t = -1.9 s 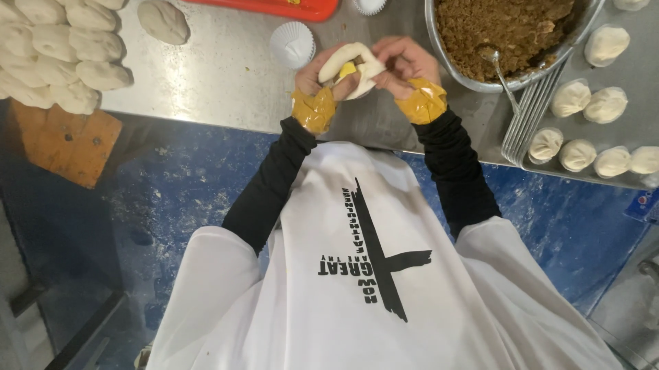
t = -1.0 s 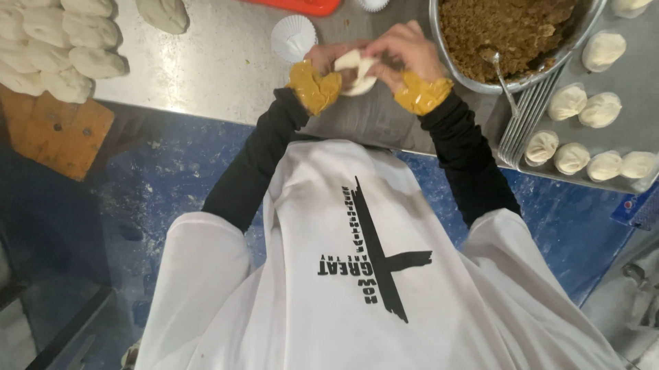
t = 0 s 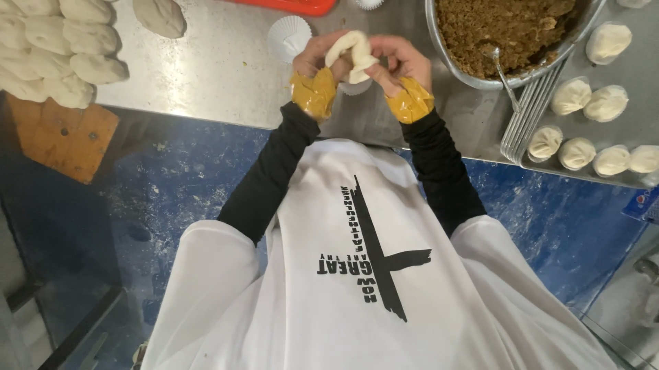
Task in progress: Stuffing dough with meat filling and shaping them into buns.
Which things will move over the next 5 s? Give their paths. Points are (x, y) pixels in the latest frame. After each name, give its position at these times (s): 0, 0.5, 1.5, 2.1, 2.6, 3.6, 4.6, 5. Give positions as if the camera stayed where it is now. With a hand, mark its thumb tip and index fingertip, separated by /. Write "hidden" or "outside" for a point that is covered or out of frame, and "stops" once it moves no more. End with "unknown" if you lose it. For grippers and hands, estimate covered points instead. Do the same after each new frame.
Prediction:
white dough bun with yellow egg filling: (350, 57) (354, 65) (351, 68) (352, 64) (356, 87) (363, 111) (368, 79) (445, 92)
white paper liner: (355, 84) (355, 84) (355, 84) (355, 84) (355, 84) (355, 84) (359, 78) (426, 89)
left hand: (346, 62)/(347, 37) (341, 56)/(356, 27) (360, 40)/(355, 5) (326, 12)/(371, 46) (359, 23)/(382, 63) (326, 103)/(335, 83) (315, 46)/(365, 36) (375, 70)/(403, 43)
right hand: (367, 68)/(375, 50) (366, 65)/(370, 49) (358, 75)/(360, 59) (358, 75)/(366, 54) (359, 82)/(362, 66) (375, 108)/(369, 93) (349, 104)/(371, 70) (393, 109)/(418, 80)

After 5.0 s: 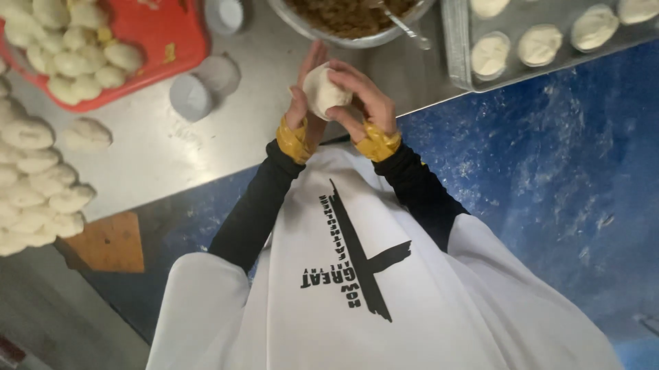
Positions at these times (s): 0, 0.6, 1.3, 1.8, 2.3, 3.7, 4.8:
white dough bun with yellow egg filling: (327, 90) (511, 7) outside hidden hidden (530, 6) (530, 6)
white dough piece: (88, 135) (88, 135) (88, 135) (88, 135) (161, 94) (221, 112) (251, 98)
left hand: (287, 91)/(315, 45) (366, 61)/(364, 27) (313, 61)/(309, 40) (199, 122)/(199, 116) (146, 92)/(142, 92) (247, 99)/(262, 76) (246, 100)/(271, 69)
right hand: (328, 112)/(334, 74) outside outside unknown

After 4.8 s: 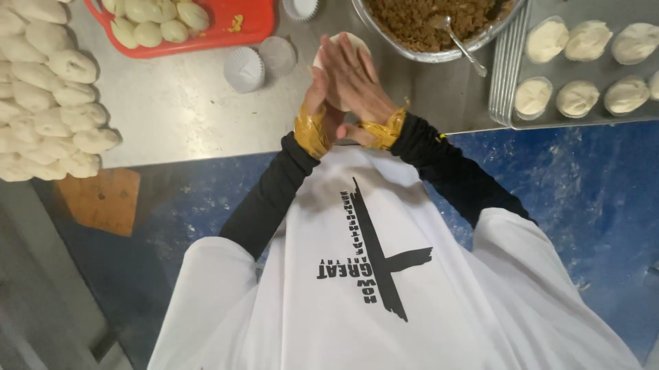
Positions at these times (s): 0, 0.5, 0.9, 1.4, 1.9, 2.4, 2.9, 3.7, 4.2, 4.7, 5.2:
white dough piece: (342, 68) (340, 71) (366, 81) (367, 98) (369, 89) (372, 86) (385, 83) (368, 76) (374, 70) (375, 90) (376, 84)
left hand: (318, 73)/(345, 50) (328, 68)/(346, 60) (347, 86)/(363, 76) (357, 91)/(371, 71) (366, 95)/(373, 72) (366, 93)/(371, 54) (371, 91)/(379, 46) (356, 81)/(372, 77) (333, 81)/(365, 61) (365, 98)/(379, 70) (361, 92)/(371, 75)
right hand: (332, 141)/(330, 52) (353, 131)/(355, 46) (368, 82)/(371, 48) (376, 80)/(377, 62) (382, 67)/(382, 45) (376, 78)/(384, 66) (381, 69)/(386, 56) (356, 130)/(368, 40) (353, 169)/(347, 82) (379, 91)/(386, 71) (388, 74)/(398, 55)

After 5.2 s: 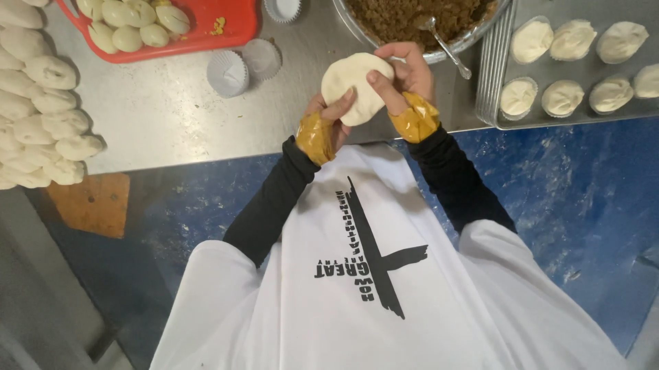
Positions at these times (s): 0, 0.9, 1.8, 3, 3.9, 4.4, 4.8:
white dough piece: (356, 88) (308, 89) (310, 57) outside (349, 13) (311, 41) (315, 39)
metal spoon: (447, 48) hidden (411, 23) hidden outside (415, 3) (403, 7)
left hand: (345, 94)/(356, 76) (305, 95)/(306, 79) (310, 68)/(303, 43) outside (335, 10)/outside (299, 40)/(303, 22) (302, 38)/(307, 21)
right hand: (370, 76)/(380, 56) (436, 8)/(438, 9) (414, 25)/(409, 18) (441, 23)/(439, 5) (447, 7)/(449, 1) (411, 5)/outside (406, 12)/(400, 3)

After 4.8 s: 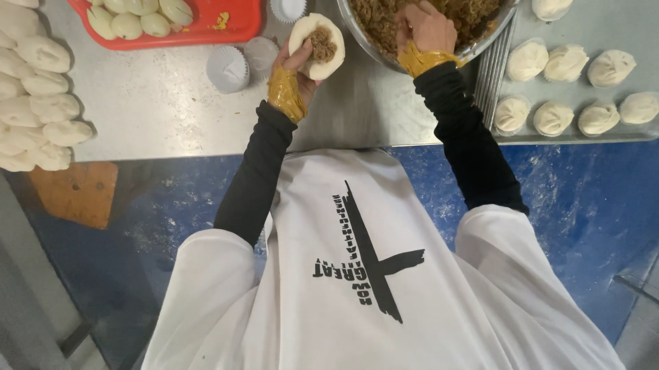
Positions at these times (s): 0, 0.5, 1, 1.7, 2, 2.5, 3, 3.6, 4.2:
white dough piece: (317, 46) (316, 42) (360, 18) (378, 12) (375, 11) (378, 16) (373, 17) (348, 90) (255, 106)
metal spoon: (403, 22) (390, 26) (432, 7) (411, 19) hidden hidden hidden (458, 45) (458, 45)
left hand: (305, 45)/(310, 28) (306, 40)/(311, 24) (345, 6)/outside (370, 3)/outside (373, 5)/outside (375, 11)/outside (367, 15)/outside (343, 94)/(348, 66) (249, 108)/(249, 81)
right hand: (406, 28)/(401, 18) (407, 27)/(403, 21) (441, 14)/(442, 9) (435, 42)/(433, 34) (459, 44)/(458, 40) (450, 43)/(451, 37) (460, 33)/(461, 27) (380, 90)/(374, 75) (271, 87)/(269, 78)

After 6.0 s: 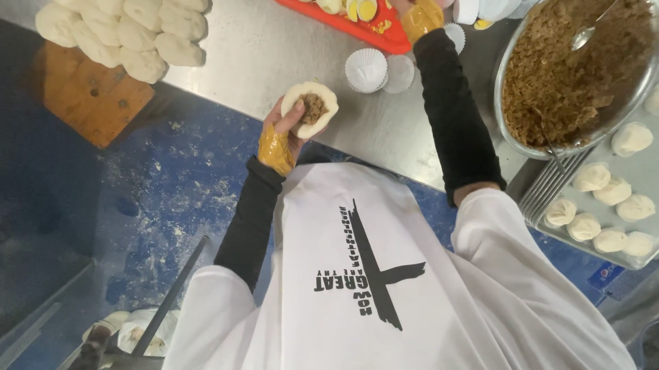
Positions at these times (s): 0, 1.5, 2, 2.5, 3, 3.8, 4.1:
white dough piece: (309, 109) (459, 155) (461, 154) (463, 157) (462, 166) (454, 170) (448, 173)
boiled egg slice: hidden (476, 166) (463, 155) (467, 155) (463, 164) hidden hidden
left hand: (301, 103)/(308, 89) (462, 147)/(469, 138) (463, 158)/(469, 135) (468, 167)/(470, 137) (466, 176)/(477, 147) (459, 175)/(468, 154) (451, 172)/(462, 156)

